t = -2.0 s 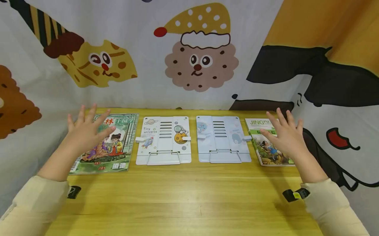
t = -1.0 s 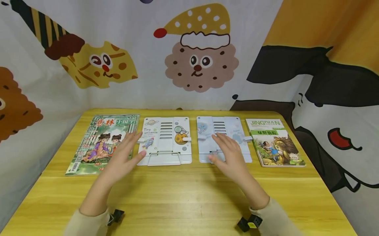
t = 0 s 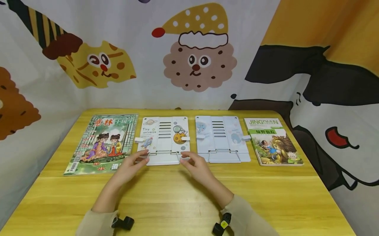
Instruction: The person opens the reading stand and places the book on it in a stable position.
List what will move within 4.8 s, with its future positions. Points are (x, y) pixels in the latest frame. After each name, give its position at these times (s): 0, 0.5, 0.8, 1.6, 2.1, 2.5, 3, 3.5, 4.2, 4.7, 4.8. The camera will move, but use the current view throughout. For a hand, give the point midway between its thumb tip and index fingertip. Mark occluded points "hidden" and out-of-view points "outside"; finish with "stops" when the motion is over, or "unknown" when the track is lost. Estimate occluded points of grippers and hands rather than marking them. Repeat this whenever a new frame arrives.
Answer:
left hand: (149, 155) (151, 157) (150, 157) (150, 158) (150, 159) (144, 145) (142, 130) (145, 132) (142, 134) (142, 131) (142, 130)
right hand: (181, 157) (177, 158) (177, 157) (177, 156) (176, 157) (183, 145) (184, 133) (184, 132) (187, 134) stops

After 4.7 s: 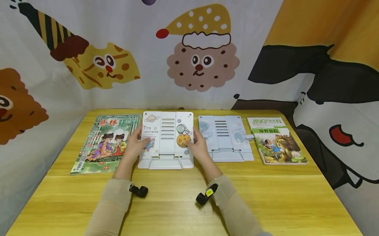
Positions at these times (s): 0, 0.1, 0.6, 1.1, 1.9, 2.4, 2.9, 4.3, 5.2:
white reading stand with space cartoons: (167, 139) (167, 139) (169, 140) (167, 142) (163, 149) (157, 152) (151, 154) stops
left hand: (146, 130) (146, 130) (148, 127) (151, 116) (158, 114) (159, 116) (153, 118) (150, 117) (155, 117)
right hand: (191, 134) (191, 134) (194, 136) (193, 142) (178, 160) (168, 168) (173, 159) (173, 163) (174, 159)

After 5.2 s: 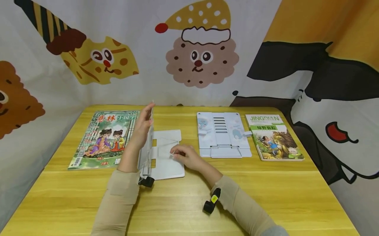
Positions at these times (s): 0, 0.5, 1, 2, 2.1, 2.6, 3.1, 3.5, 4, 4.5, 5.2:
white reading stand with space cartoons: (150, 149) (158, 149) (162, 150) (162, 146) (161, 145) (161, 145) (161, 144) (160, 140) (162, 133) (167, 127) (167, 125)
left hand: (154, 113) (168, 116) (172, 119) (170, 109) (168, 105) (175, 106) (171, 106) (160, 102) (150, 103) (148, 103) (127, 106)
right hand: (172, 155) (174, 155) (174, 155) (184, 146) (184, 145) (166, 154) (169, 150) (177, 139) (188, 120) (192, 107) (195, 107)

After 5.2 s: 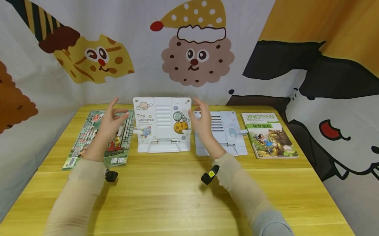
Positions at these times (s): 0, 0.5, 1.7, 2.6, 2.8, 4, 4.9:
green magazine with two girls on the cover: (100, 138) (100, 138) (101, 142) (101, 151) (101, 155) (94, 123) (149, 85)
left hand: (123, 105) (88, 122) unknown
right hand: (191, 105) (144, 143) (127, 151) (128, 156) (128, 157) (139, 136) (186, 106)

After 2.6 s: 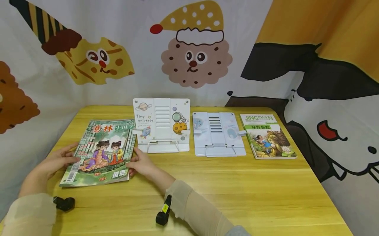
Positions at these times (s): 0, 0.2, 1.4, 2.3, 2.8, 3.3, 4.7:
green magazine with two girls on the cover: (101, 151) (100, 155) (94, 122) (148, 86) (149, 85) (150, 91) (153, 114)
right hand: (128, 156) (128, 157) (138, 136) (184, 106) (185, 105) (184, 109) (188, 121)

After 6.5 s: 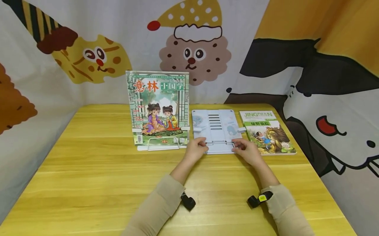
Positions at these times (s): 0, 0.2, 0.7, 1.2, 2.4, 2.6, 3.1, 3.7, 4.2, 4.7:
left hand: (209, 144) (208, 147) (208, 149) (209, 146) (211, 146) (209, 140) (209, 123) (205, 120) (204, 122) (201, 123)
right hand: (234, 145) (233, 145) (234, 146) (233, 145) (235, 145) (238, 139) (244, 120) (236, 118) (235, 121) (235, 122)

